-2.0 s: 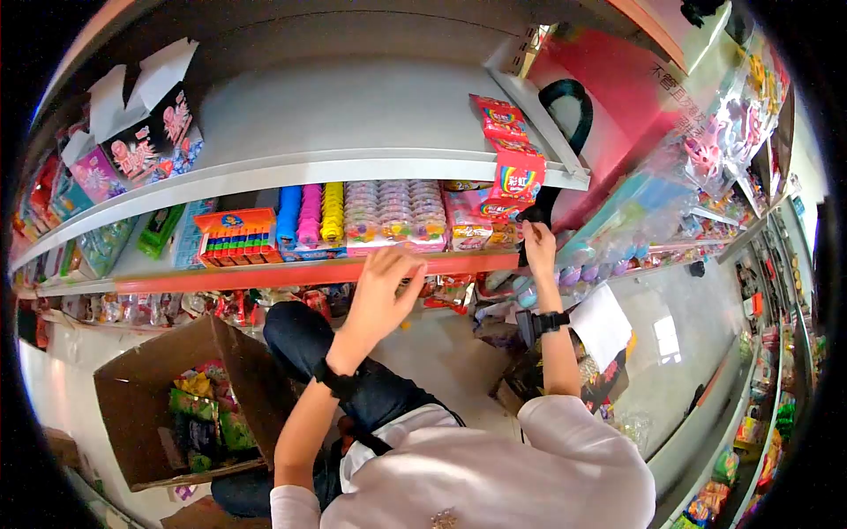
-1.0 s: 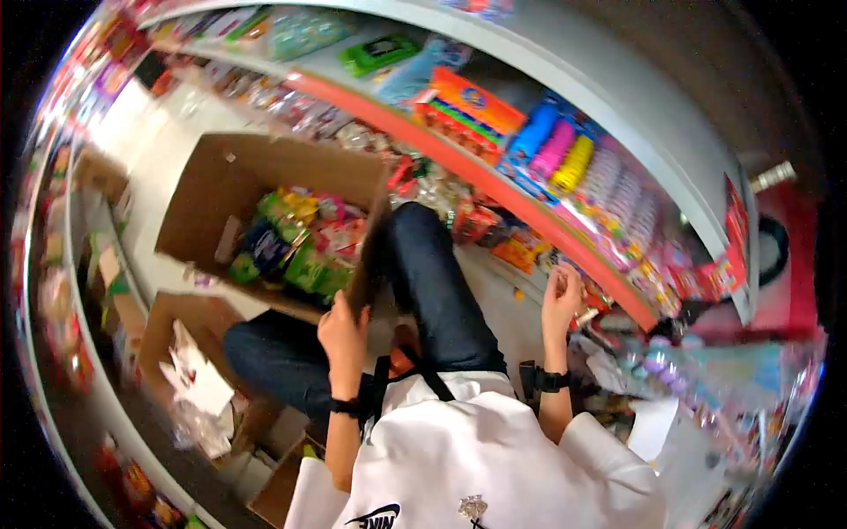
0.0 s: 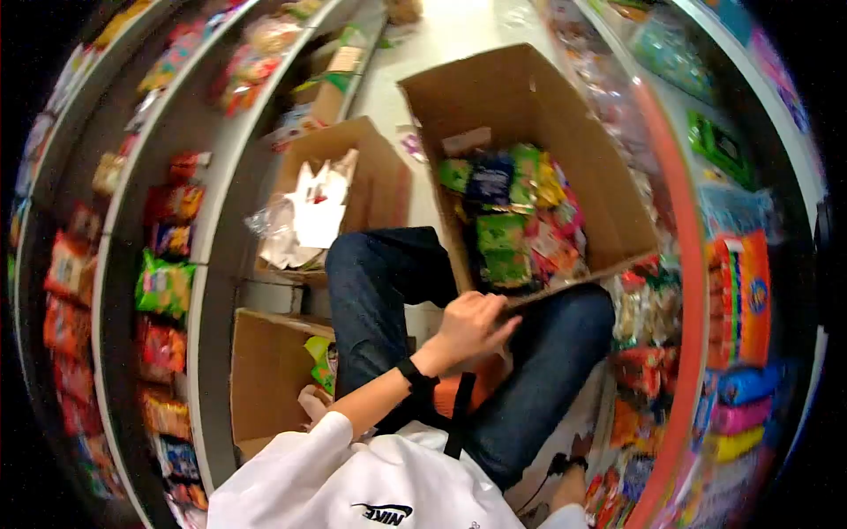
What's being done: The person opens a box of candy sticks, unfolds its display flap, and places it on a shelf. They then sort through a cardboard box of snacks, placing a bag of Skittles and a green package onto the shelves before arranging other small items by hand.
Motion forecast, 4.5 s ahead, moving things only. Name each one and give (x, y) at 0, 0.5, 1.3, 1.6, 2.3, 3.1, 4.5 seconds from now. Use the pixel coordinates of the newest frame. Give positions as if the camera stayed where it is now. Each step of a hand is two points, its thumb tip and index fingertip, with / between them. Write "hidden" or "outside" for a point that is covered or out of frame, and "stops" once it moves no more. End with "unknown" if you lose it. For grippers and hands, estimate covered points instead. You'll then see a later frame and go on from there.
large cardboard box of snacks: (527, 179) (519, 177) (466, 189) (466, 205) (471, 179) (531, 175) (537, 163)
small orange ball: hidden hidden (621, 382) (403, 317) (365, 286) outside outside
left hand: (514, 321)/(505, 304) (519, 319)/(502, 308) (506, 332)/(489, 315) (503, 331)/(492, 316) (498, 332)/(492, 318) (519, 334)/(513, 314) (523, 335)/(516, 310)
right hand: (572, 431)/(580, 429) (559, 435)/(570, 429) (598, 386)/(623, 375) (391, 330)/(393, 298) (357, 287)/(361, 266) outside outside

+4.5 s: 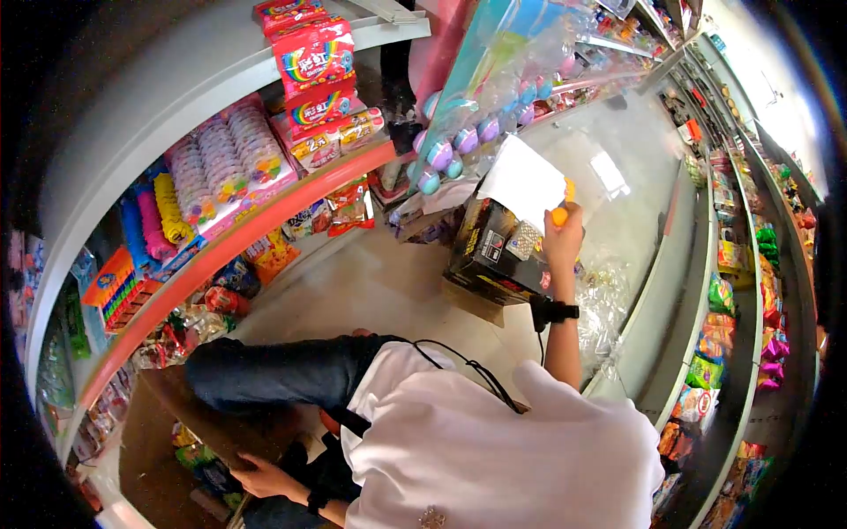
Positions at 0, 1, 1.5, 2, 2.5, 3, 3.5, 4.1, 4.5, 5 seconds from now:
large cardboard box of snacks: (179, 456) (187, 459) (193, 455) (167, 481) (147, 506) stops
orange-red plastic stool: (328, 421) (328, 421) (328, 421) (328, 421) (328, 421) (267, 421) (235, 438) (229, 447) (216, 452) hidden
left hand: (237, 448)/(232, 458) (239, 453)/(232, 462) (220, 468)/(219, 477) (178, 493)/(169, 506) (232, 485)/(238, 480) (275, 485)/(282, 481) (262, 505)/(269, 502) (240, 488)/(245, 483) (231, 515)/(237, 511) (184, 489)/(191, 487)
right hand: (548, 214)/(564, 207) (547, 229)/(558, 220) (352, 219)/(349, 196) (344, 251)/(340, 236) (322, 313)/(328, 317) (276, 345)/(280, 345) (233, 369)/(236, 367) (262, 380)/(263, 376) (237, 376)/(240, 372) (195, 380)/(199, 377)

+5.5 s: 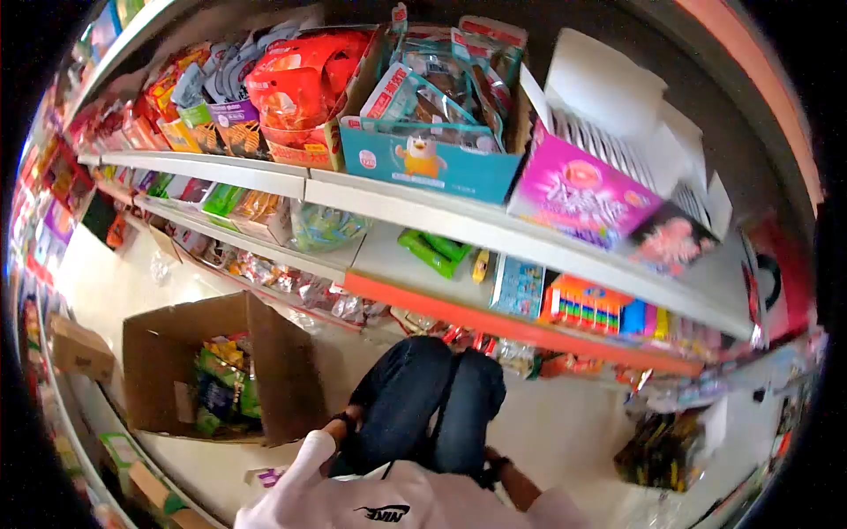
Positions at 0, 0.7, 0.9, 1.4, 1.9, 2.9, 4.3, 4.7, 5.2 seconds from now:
clear bag of green candies: (327, 226) (347, 214) (355, 224) (350, 231) (338, 246) (411, 369) (728, 217) (726, 225) (733, 238)
left hand: (356, 418)/(358, 416) (336, 183)/(331, 166) (350, 197)/(352, 181) (327, 220)/(340, 206) (331, 277)/(333, 259) (407, 473)/(402, 439) (702, 276)/(701, 261) (709, 315)/(718, 294) (646, 240)/(656, 200)
right hand: (478, 418)/(476, 413) (510, 428)/(508, 429) (505, 425)/(505, 424) (405, 303)/(441, 251) (361, 244)/(357, 221) (445, 395)/(441, 375) (744, 207)/(750, 194) (758, 238)/(773, 235) (690, 245)/(700, 222)

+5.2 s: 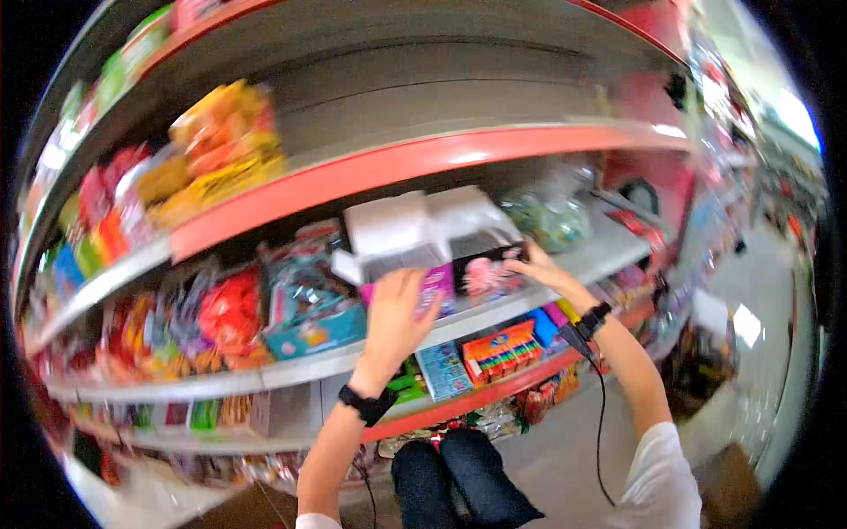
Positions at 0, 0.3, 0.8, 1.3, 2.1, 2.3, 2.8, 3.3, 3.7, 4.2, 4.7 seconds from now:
green snack packets: (406, 381) (406, 381) (406, 381) (406, 381) (384, 392) (380, 391) (524, 428) (547, 443) (530, 434) (581, 458) (607, 464)
small yellow toy car: hidden hidden hidden hidden hidden hidden (417, 377) (413, 383) (446, 401) (510, 417) (573, 428)
left hand: (434, 293)/(422, 271) (426, 289)/(415, 269) (353, 493)/(425, 443) (365, 522)/(401, 490) (354, 384)/(355, 383) (341, 389)/(347, 386) (403, 388)/(408, 369) (410, 394)/(412, 383) (427, 403)/(441, 395) (460, 323)/(455, 319) (554, 424)/(557, 411)
right hand: (502, 260)/(509, 238) (496, 253)/(498, 246) (500, 266)/(511, 240) (449, 379)/(450, 363) (383, 358)/(385, 347) (383, 360)/(384, 353) (534, 416)/(536, 414) (565, 430)/(563, 433) (551, 422)/(548, 426) (600, 450)/(597, 451) (616, 468)/(620, 462)

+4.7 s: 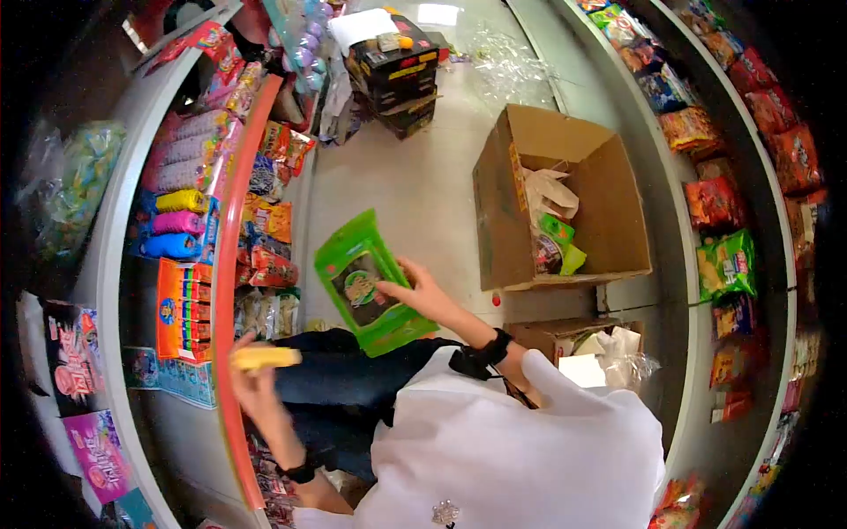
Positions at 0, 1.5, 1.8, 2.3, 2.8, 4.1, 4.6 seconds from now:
green snack packets: (371, 283) (293, 365) (271, 369) (168, 194) (150, 88) (137, 94) (98, 137)
small yellow toy car: (265, 357) (292, 371) (270, 364) (174, 150) (139, 82) hidden hidden
light blue candy box: (172, 376) (172, 376) (172, 376) (172, 376) (172, 376) (192, 431) (212, 492)
left hand: (256, 360)/(245, 339) (308, 379)/(267, 347) (293, 376)/(243, 357) (251, 457)/(214, 457) (216, 414)/(199, 416) (225, 444)/(217, 450) (245, 503)/(241, 510)
right hand: (380, 286)/(381, 269) (316, 358)/(312, 333) (291, 359)/(292, 334) (187, 150)/(190, 156) (152, 65)/(172, 47) (141, 69)/(146, 61) (186, 150)/(183, 135)

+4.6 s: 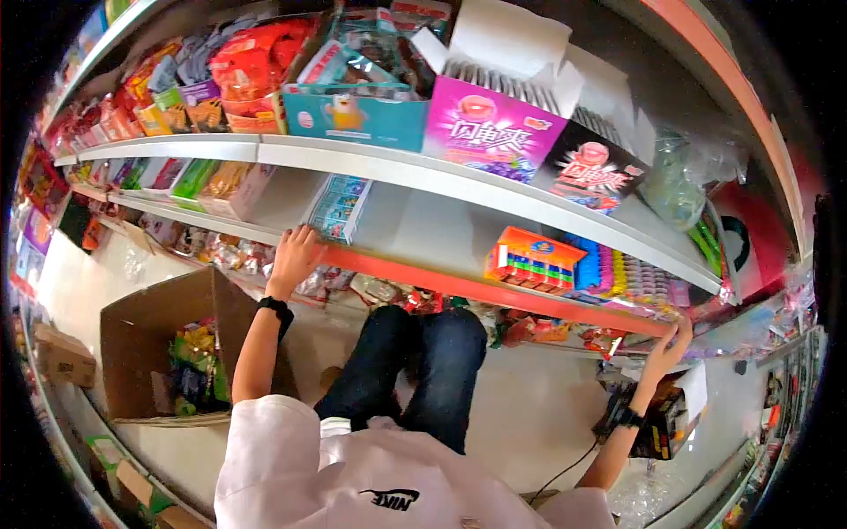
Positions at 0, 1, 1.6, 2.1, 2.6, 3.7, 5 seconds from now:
light blue candy box: (339, 208) (277, 192) stops
orange display box of candy sticks: (535, 261) (535, 261) (535, 261) (534, 263) (530, 261) (485, 246) (318, 210)
left hand: (323, 249)/(314, 238) (261, 225)/(247, 213) (262, 227)/(246, 215) (269, 236)/(260, 216) (272, 240)/(260, 218) (277, 240)/(260, 218) (280, 247)/(259, 220)
right hand: (676, 326)/(683, 318) (594, 302)/(591, 306) (599, 292)/(592, 305) (554, 294)/(563, 291) (532, 281)/(552, 252) (502, 232)/(508, 219) (548, 293)/(556, 289)

